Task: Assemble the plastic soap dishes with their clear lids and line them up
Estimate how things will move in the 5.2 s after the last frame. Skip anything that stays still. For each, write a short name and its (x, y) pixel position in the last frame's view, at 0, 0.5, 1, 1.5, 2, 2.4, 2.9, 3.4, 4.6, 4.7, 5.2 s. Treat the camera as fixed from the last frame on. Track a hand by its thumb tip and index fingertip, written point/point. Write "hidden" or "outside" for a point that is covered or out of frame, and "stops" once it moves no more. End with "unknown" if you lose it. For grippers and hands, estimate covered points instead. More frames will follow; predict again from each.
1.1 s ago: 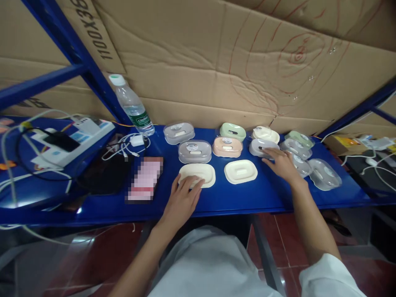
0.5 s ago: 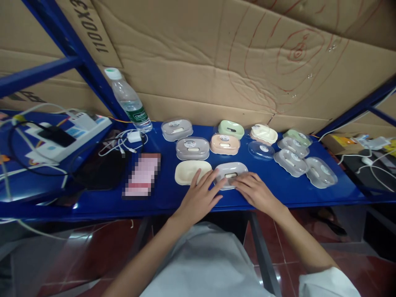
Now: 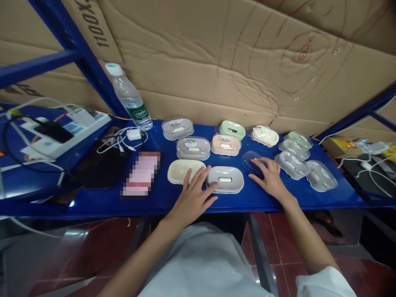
cream soap dish base: (186, 172) (186, 172) (180, 173) (195, 178) (195, 178) (195, 180) (185, 173) (186, 171) hidden hidden hidden
grey slotted soap dish tray: (225, 178) (221, 180) (233, 166) stops
clear soap dish lid: (255, 163) (220, 177) (233, 164) stops
cream soap dish base: (265, 134) (265, 134) (265, 134) (263, 135) (264, 135) (263, 153) (241, 153) (248, 132) stops
peach slotted soap dish tray: (264, 141) (264, 141) (264, 141) (264, 141) (259, 144) (254, 141) (254, 141) (260, 144) (189, 176) stops
clear soap dish lid: hidden hidden hidden hidden (258, 130) (251, 146) stops
left hand: (215, 194)/(219, 185) (210, 187)/(211, 166) (195, 188)/(199, 177) (195, 191)/(198, 183) (195, 191)/(197, 185) (194, 194)/(198, 189) (184, 188)/(189, 182) (184, 187)/(189, 181) (188, 191)/(189, 175) (188, 191)/(191, 178) (189, 190)/(192, 181)
right hand: (252, 170)/(254, 156) (229, 194)/(220, 179) (250, 154)/(250, 139) (260, 138)/(266, 128) (261, 137)/(272, 124) (259, 159)/(272, 142) (236, 164)/(240, 151) (262, 147)/(263, 139) (209, 188)/(195, 182) (208, 191)/(194, 186) (246, 144)/(251, 137)

